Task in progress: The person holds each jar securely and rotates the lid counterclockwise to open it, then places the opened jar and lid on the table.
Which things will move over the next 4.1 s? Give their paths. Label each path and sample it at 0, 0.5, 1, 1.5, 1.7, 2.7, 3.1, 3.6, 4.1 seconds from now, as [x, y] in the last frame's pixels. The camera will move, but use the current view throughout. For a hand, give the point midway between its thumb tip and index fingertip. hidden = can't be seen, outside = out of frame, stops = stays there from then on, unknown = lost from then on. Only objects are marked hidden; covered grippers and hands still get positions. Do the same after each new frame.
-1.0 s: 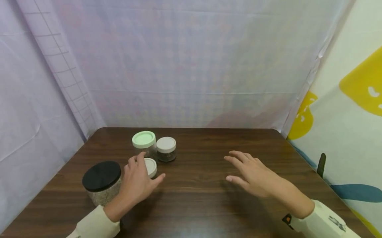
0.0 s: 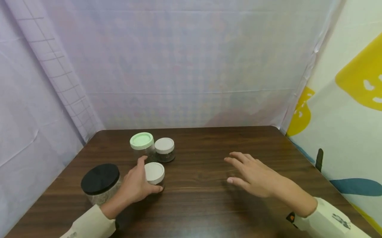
small clear glass jar with dark contents: [156, 184] [185, 184] [208, 174] [208, 167] [208, 166] [207, 167] [210, 170] stops
white screw lid: [154, 173] [183, 170] [210, 160] [211, 155] [212, 152] [210, 156] [212, 160] [214, 156] [211, 153]
left hand: [153, 171] [183, 168] [208, 157] [212, 153] [215, 160] [215, 161] [217, 164] stops
right hand: [224, 168] [218, 166] [204, 156] [205, 153] [206, 151] [203, 154] [207, 161] [207, 144] [207, 152]

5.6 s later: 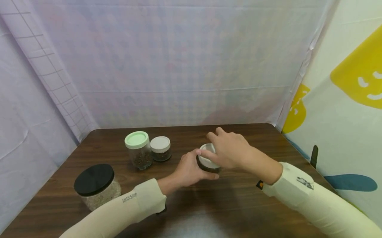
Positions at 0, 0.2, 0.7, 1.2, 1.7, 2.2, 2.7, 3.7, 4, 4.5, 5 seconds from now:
small clear glass jar with dark contents: [208, 168] [208, 168] [206, 168] [205, 168] [207, 167] [204, 167] [208, 160] [209, 153] stops
white screw lid: [207, 153] [206, 152] [204, 155] [206, 155] [206, 155] [204, 155] [207, 143] [238, 146] [237, 151] [236, 152] [239, 155]
left hand: [213, 163] [213, 164] [211, 162] [209, 163] [213, 162] [211, 162] [213, 161] [208, 157] [208, 157] [207, 156] [209, 153]
right hand: [202, 144] [202, 149] [199, 154] [198, 148] [202, 141] [199, 153] [204, 144] [235, 142] [234, 146] [233, 149] [230, 142]

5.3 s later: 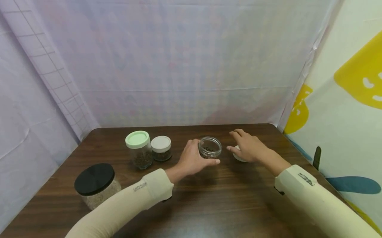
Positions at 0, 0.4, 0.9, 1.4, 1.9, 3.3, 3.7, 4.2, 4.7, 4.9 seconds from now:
small clear glass jar with dark contents: [209, 149] [210, 141] [212, 141] [213, 145] [214, 148] [214, 151] stops
large black screw lid: [94, 178] [94, 178] [94, 178] [94, 178] [94, 178] [94, 178] [94, 178] [103, 178] [98, 179] [98, 179]
left hand: [209, 151] [208, 144] [210, 143] [212, 148] [211, 150] [177, 157] [130, 163] [108, 180] [98, 179] [98, 178]
right hand: [227, 140] [222, 151] [216, 161] [213, 166] [213, 167] [220, 159] [225, 158] [227, 157] stops

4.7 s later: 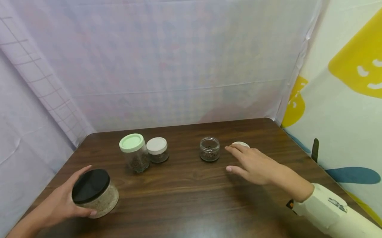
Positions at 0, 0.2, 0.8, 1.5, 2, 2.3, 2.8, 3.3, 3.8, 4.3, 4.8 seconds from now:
large clear jar of pale grains: [102, 201] [102, 201] [109, 189] [138, 167] [169, 162] [187, 164] [204, 170] [210, 175] [211, 177] stops
large black screw lid: [91, 186] [90, 186] [95, 173] [123, 149] [158, 143] [178, 146] [202, 150] [204, 152] [204, 153] stops
left hand: [93, 185] [93, 184] [97, 173] [129, 153] [166, 151] [184, 150] [203, 153] [212, 153] [212, 155] stops
right hand: [224, 156] [224, 157] [224, 156] [224, 154] [220, 146] [214, 144] [203, 140] [198, 147] [200, 148] stops

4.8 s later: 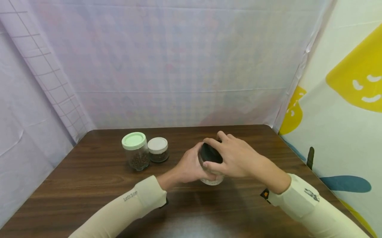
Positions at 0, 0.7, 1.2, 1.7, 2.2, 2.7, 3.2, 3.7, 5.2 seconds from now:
right hand: [202, 152] [200, 157] [202, 160] [207, 142] [202, 152] [203, 160] [200, 154] [205, 146] [207, 140]

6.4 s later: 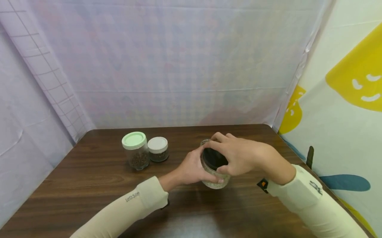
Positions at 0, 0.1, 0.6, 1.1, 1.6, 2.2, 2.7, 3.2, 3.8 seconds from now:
right hand: [208, 158] [209, 159] [204, 149] [207, 152] [206, 156] [213, 164] [209, 143] [206, 152] [209, 164]

